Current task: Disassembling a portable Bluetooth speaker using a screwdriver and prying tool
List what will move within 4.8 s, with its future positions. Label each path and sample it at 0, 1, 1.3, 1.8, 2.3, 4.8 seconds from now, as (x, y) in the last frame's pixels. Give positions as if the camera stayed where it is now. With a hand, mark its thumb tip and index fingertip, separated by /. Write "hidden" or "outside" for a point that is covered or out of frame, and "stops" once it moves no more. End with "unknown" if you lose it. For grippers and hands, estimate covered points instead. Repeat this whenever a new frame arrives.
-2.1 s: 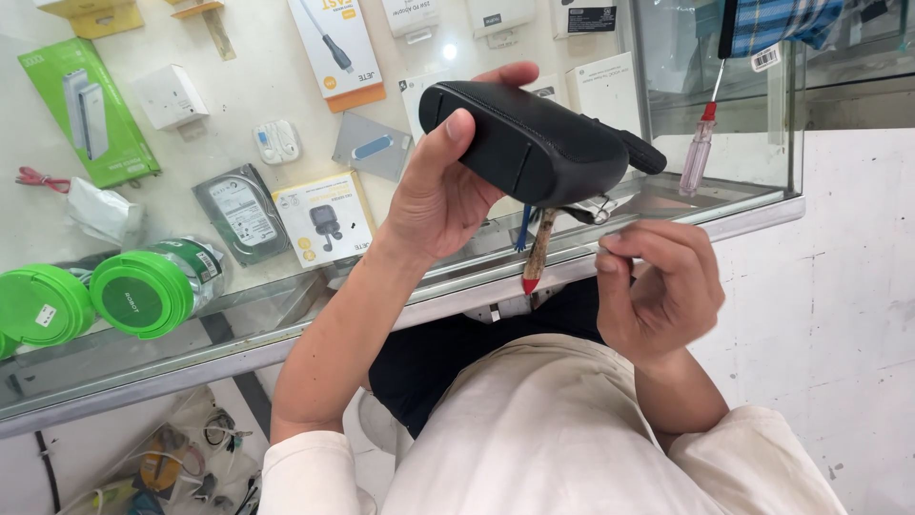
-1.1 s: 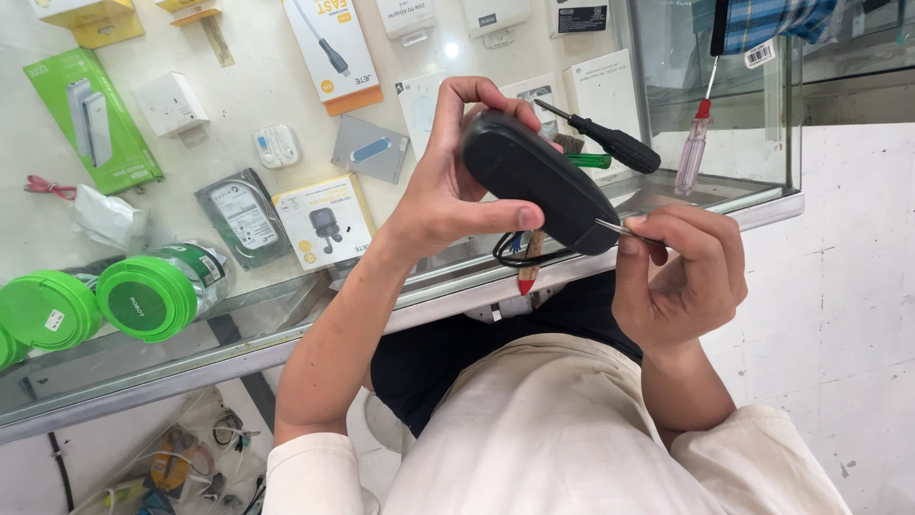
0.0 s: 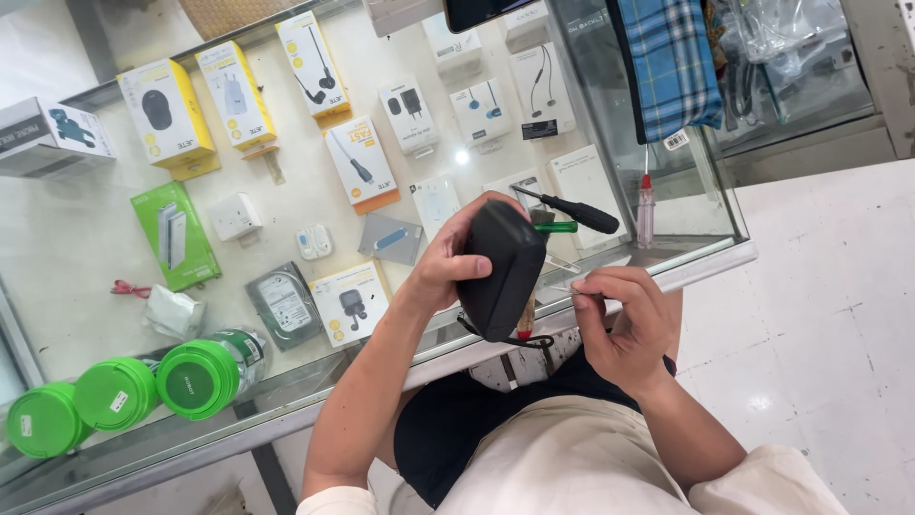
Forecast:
black portable Bluetooth speaker: (502, 269) (499, 325) (499, 315) (441, 238) (475, 229) (479, 241)
curved metal tweezers: (589, 293) (558, 345) (561, 335) (610, 194) (566, 138) (566, 138)
left hand: (490, 271)/(524, 214) (481, 366)/(527, 302) (480, 352)/(528, 289) (414, 233)/(460, 187) (476, 233)/(470, 186) (467, 224)/(473, 200)
right hand: (577, 288)/(578, 283) (577, 344)/(571, 351) (580, 336)/(576, 342) (604, 185)/(605, 177) (449, 285)/(485, 195) unknown

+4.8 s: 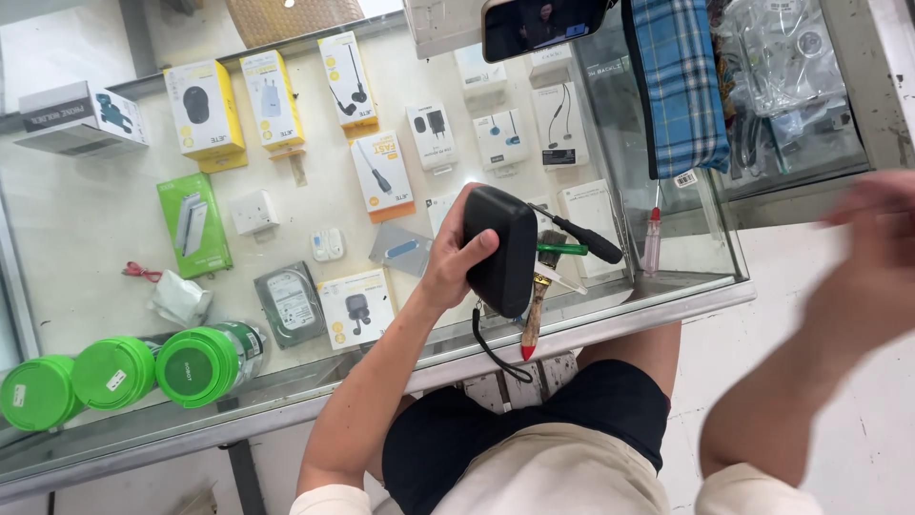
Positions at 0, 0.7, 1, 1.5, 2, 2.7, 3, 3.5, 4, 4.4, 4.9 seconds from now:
black portable Bluetooth speaker: (500, 250) (473, 233) (480, 231) (481, 235) (473, 231) (479, 229) (476, 228) (471, 251) stops
blue plastic prying pick: hidden (531, 191) (549, 204) (542, 205) (527, 213) (529, 219) (536, 232) (536, 262) (534, 266) stops
left hand: (493, 232)/(497, 213) (454, 204)/(474, 191) (465, 221)/(476, 185) (467, 218)/(479, 185) (466, 220)/(471, 184) (499, 243)/(476, 195) (523, 263)/(449, 191) (513, 270)/(441, 219) (519, 293)/(442, 229) (519, 290)/(443, 229) (472, 256)/(441, 241)

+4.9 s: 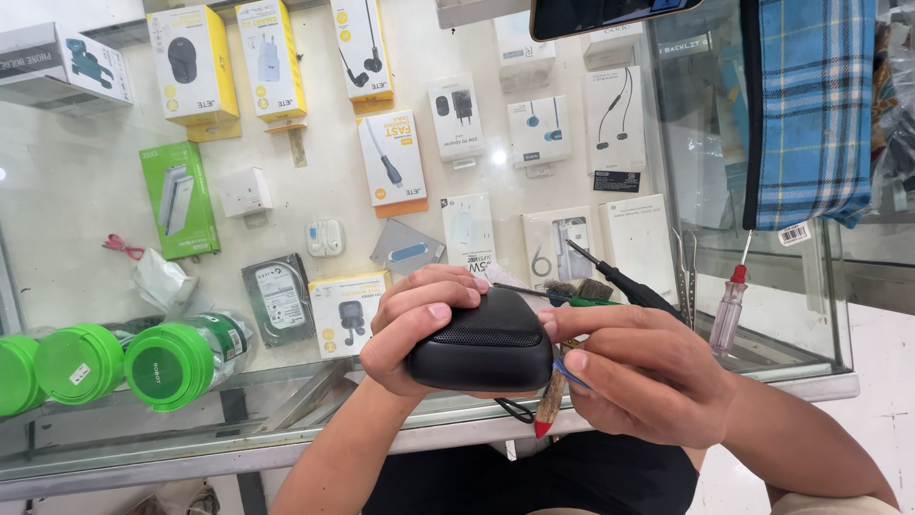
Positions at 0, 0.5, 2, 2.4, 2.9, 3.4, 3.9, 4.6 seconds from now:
black portable Bluetooth speaker: (482, 340) (485, 339) (481, 300) (479, 309) (520, 266) (524, 272) (533, 324) (518, 337)
blue plastic prying pick: (568, 372) (571, 369) (613, 306) (535, 225) (559, 198) (565, 197) (577, 217) (562, 230)
left hand: (476, 343)/(433, 317) (451, 322)/(437, 320) (526, 354)/(450, 241) (480, 339)/(473, 233) (531, 315)/(500, 204) (544, 351)/(505, 219) (543, 390)/(507, 251) (555, 420)/(520, 264)
right hand: (579, 373)/(582, 357) (581, 376)/(590, 359) (603, 313)/(584, 305) (507, 380)/(514, 244) (526, 320)/(533, 206) (541, 344)/(546, 213) (520, 380)/(550, 240) (517, 385)/(540, 252)

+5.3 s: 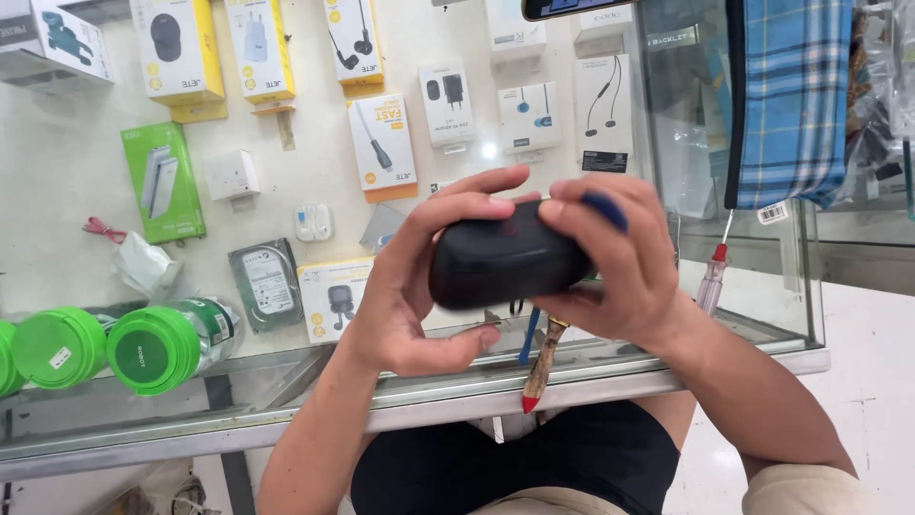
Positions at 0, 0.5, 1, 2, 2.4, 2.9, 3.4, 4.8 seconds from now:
black portable Bluetooth speaker: (512, 257) (521, 276) (514, 274) (523, 283) (519, 280) (537, 244) (528, 229) (509, 245)
blue plastic prying pick: (603, 209) (636, 189) (616, 211) (603, 229) (581, 204) (579, 148) (557, 147) (537, 159)
left hand: (503, 329)/(498, 203) (503, 296)/(486, 259) (513, 327)/(485, 237) (509, 339)/(501, 193) (551, 375)/(533, 225) (534, 326)/(521, 173) (520, 291)/(511, 193) (495, 294)/(503, 175)
right hand: (520, 288)/(553, 206) (527, 294)/(583, 207) (524, 298)/(573, 226) (500, 355)/(552, 237) (514, 341)/(548, 218) (538, 298)/(556, 167) (528, 278)/(533, 162) (513, 279)/(509, 174)

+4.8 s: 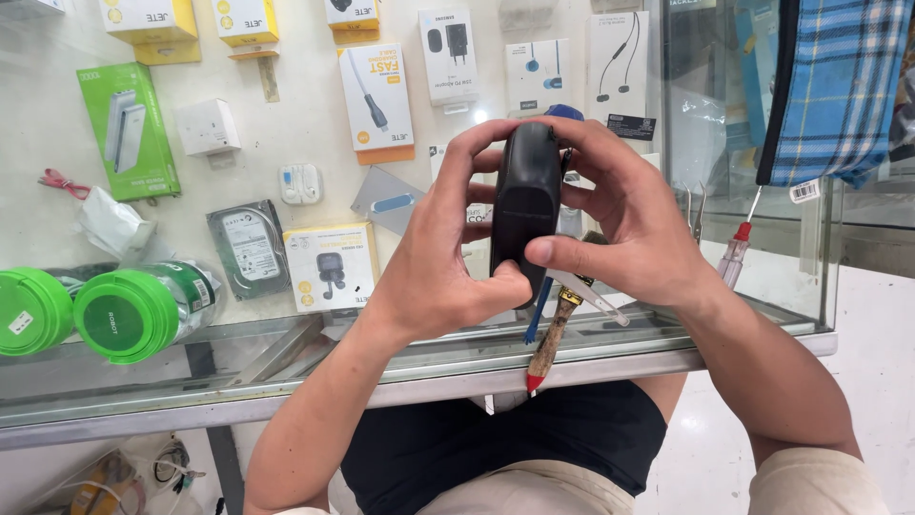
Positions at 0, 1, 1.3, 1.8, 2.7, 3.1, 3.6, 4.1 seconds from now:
black portable Bluetooth speaker: (526, 212) (550, 226) (553, 230) (551, 223) (539, 264) (541, 244) (528, 221) (504, 203)
blue plastic prying pick: (563, 113) (571, 119) (571, 121) (588, 138) (620, 171) (618, 148) (586, 127) (560, 128)
left hand: (509, 266)/(524, 130) (571, 284)/(539, 127) (569, 290)/(543, 137) (566, 305)/(529, 127) (581, 352)/(564, 202) (583, 325)/(525, 169) (569, 300)/(513, 157) (511, 230)/(483, 120)
right hand: (530, 250)/(528, 131) (558, 247)/(541, 134) (565, 259)/(547, 136) (582, 206)/(546, 170) (537, 319)/(579, 191) (548, 323)/(567, 163) (546, 308)/(545, 146) (554, 217)/(534, 143)

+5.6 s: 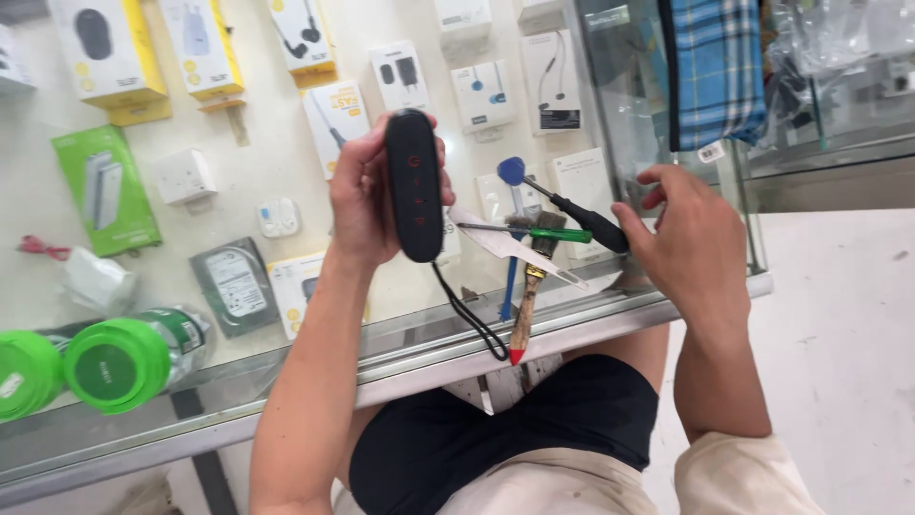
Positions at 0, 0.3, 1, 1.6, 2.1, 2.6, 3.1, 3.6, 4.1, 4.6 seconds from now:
black portable Bluetooth speaker: (413, 186) (425, 182) (419, 167) (422, 168) (424, 170) (427, 172) (431, 179) (437, 184) (433, 180) (425, 176)
curved metal tweezers: hidden (630, 170) (477, 231) (478, 230) (492, 229) (484, 234) (482, 237) (493, 246) (488, 241) (488, 240)
left hand: (382, 132)/(424, 130) (397, 126)/(418, 128) (381, 114)/(408, 126) (386, 116)/(413, 124) (390, 121)/(413, 123) (385, 125)/(410, 132) (389, 132)/(415, 151) (390, 140)/(423, 141) (387, 137)/(419, 139) (376, 133)/(403, 150)
right hand: (626, 206)/(642, 184) (627, 174)/(624, 159) (494, 229)/(483, 218) (494, 226)/(482, 224) (495, 239)/(494, 217) (499, 236)/(494, 235) (494, 242)/(494, 233) (505, 249)/(510, 243) (500, 252)/(504, 253) (499, 245)/(503, 235)

